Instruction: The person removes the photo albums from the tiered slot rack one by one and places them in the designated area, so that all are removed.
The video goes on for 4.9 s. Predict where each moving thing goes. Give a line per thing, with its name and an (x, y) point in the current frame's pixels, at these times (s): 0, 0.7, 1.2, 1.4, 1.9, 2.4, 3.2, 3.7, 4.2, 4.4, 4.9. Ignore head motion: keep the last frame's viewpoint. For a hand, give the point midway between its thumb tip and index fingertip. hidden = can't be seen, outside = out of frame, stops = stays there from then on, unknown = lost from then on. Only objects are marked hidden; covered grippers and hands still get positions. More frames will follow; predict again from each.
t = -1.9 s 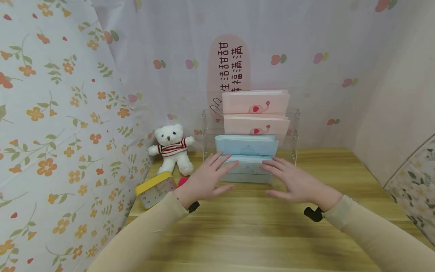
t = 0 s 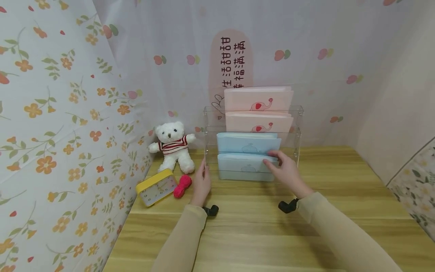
blue whale photo album: (247, 167) (247, 167) (248, 164) (250, 158) (253, 172) (256, 194) (259, 219) (258, 234) stops
right hand: (268, 158) (267, 159) (270, 155) (275, 150) (279, 161) (278, 179) (274, 200) (271, 213) (270, 216) (270, 216) (272, 176)

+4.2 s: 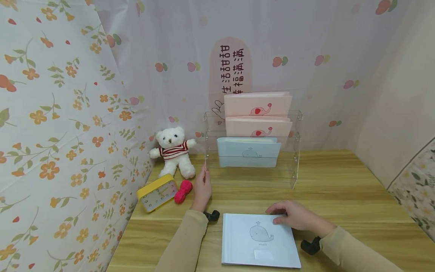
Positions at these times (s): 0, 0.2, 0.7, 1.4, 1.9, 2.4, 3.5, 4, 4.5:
blue whale photo album: (248, 152) (248, 152) (248, 152) (248, 152) (248, 152) (248, 152) (249, 143) (250, 170) (255, 188)
right hand: (271, 220) (271, 220) (272, 180) (277, 142) (269, 139) (262, 143) (270, 135) (271, 158) (271, 173)

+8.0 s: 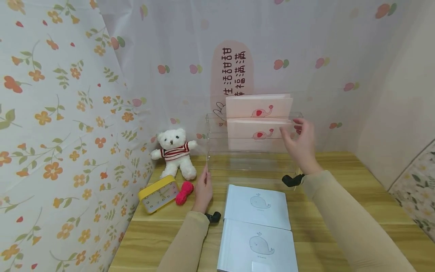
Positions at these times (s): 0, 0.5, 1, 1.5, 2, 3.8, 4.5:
pink elephant photo album: (259, 134) (258, 133) (258, 133) (258, 134) (265, 122) hidden (323, 168)
right hand: (290, 124) (277, 118) (273, 121) (275, 124) (290, 115) unknown

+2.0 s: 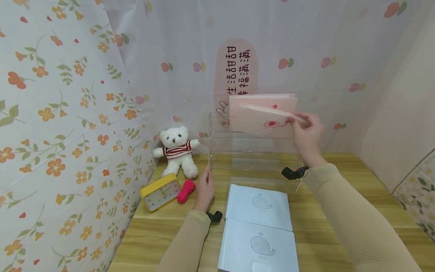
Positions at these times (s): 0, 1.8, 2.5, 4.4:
pink elephant photo album: (268, 122) hidden (327, 170) (310, 172)

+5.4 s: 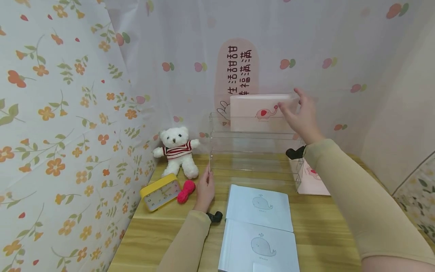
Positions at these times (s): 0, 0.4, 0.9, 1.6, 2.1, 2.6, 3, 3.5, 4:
pink elephant photo album: (262, 113) (261, 113) (262, 114) (265, 102) (283, 103) (299, 137) (316, 162) (335, 192) (340, 206)
right hand: (291, 95) (283, 96) (282, 101) (292, 93) (318, 93) (333, 128) (349, 159) (364, 185) (366, 192)

